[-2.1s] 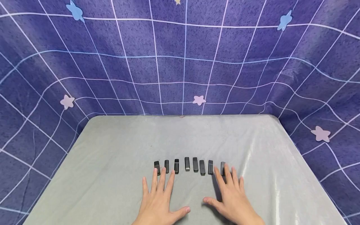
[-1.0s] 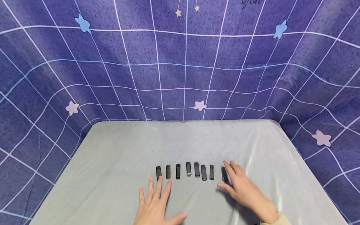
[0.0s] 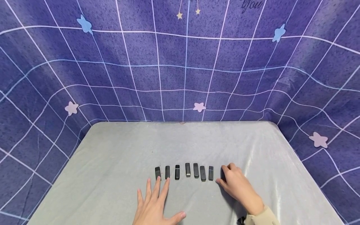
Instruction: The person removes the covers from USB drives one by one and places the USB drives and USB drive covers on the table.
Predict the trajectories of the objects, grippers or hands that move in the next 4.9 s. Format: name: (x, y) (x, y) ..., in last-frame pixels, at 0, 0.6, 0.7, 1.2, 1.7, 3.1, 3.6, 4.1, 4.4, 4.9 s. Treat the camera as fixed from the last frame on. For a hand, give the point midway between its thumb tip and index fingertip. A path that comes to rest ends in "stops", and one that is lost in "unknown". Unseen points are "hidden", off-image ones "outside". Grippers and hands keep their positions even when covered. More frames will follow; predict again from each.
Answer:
gray USB drive: (223, 174) (225, 175) (226, 175) (228, 170) (222, 174) (197, 186) (195, 186) (197, 186) (198, 183) (198, 179)
gray USB drive cover: (223, 169) (222, 170) (222, 171) (224, 167) (216, 171) (191, 186) (190, 186) (192, 185) (194, 183) (193, 178)
left hand: (173, 194) (177, 193) (179, 194) (183, 196) (186, 196) (188, 184) (186, 189) (190, 188) (190, 189) (187, 184)
right hand: (216, 175) (223, 178) (225, 178) (224, 172) (217, 175) (192, 185) (190, 187) (192, 187) (193, 185) (193, 180)

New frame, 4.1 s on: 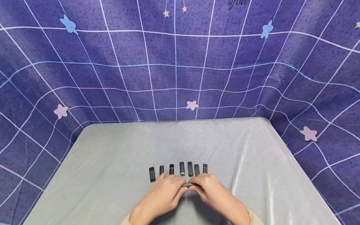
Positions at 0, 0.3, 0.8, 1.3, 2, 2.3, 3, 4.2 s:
gray USB drive: (190, 185) (190, 183) (190, 178) (190, 172) (189, 172) (190, 172) (190, 170) (188, 179)
gray USB drive cover: (184, 185) (186, 183) (185, 178) (184, 172) (181, 172) (182, 172) (183, 170) (182, 178)
left hand: (183, 188) (182, 188) (180, 184) (181, 179) (176, 179) (178, 179) (179, 178) (177, 184)
right hand: (184, 186) (185, 184) (185, 180) (186, 176) (187, 171) (187, 171) (186, 171) (186, 182)

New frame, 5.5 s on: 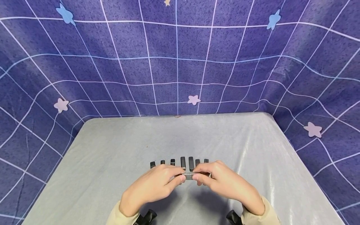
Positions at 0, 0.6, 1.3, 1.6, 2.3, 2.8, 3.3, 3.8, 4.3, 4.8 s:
left hand: (177, 180) (177, 180) (177, 182) (178, 183) (177, 183) (179, 180) (183, 177) (186, 178) (185, 179) (183, 179)

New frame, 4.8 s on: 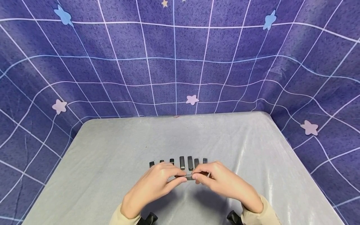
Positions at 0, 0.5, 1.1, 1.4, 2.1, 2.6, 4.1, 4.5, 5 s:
gray USB drive: (191, 177) (199, 165) (201, 165) (204, 164) (215, 151) (217, 149) (220, 144) stops
gray USB drive cover: (184, 176) (177, 173) (177, 173) (178, 174) (181, 169) (183, 158) (206, 147) (210, 148) (211, 146)
left hand: (182, 178) (177, 175) (177, 173) (177, 174) (179, 169) (180, 158) (203, 148) (207, 148) (207, 146)
right hand: (190, 178) (194, 166) (197, 164) (200, 166) (212, 155) (213, 152) (218, 147) stops

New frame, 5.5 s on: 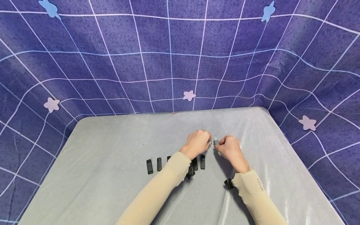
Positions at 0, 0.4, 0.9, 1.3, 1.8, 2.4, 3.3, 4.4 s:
left hand: (205, 142) (204, 143) (205, 142) (206, 142) (206, 143) (206, 143) (202, 145) (173, 171)
right hand: (214, 146) (213, 149) (213, 150) (213, 150) (213, 151) (213, 152) (212, 151) (199, 170)

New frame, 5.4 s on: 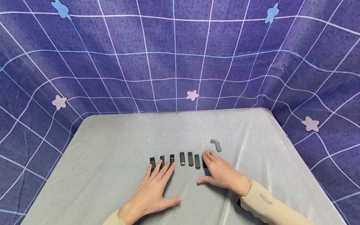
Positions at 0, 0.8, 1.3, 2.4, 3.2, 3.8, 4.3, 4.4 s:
black USB drive with blue stripe: (205, 162) (207, 163) (215, 159) (201, 171) (194, 174) stops
left hand: (174, 181) (174, 178) (177, 178) (187, 175) (188, 175) (184, 179) stops
right hand: (197, 167) (202, 166) (213, 162) (197, 173) (190, 175) (188, 175) (187, 178) (187, 178)

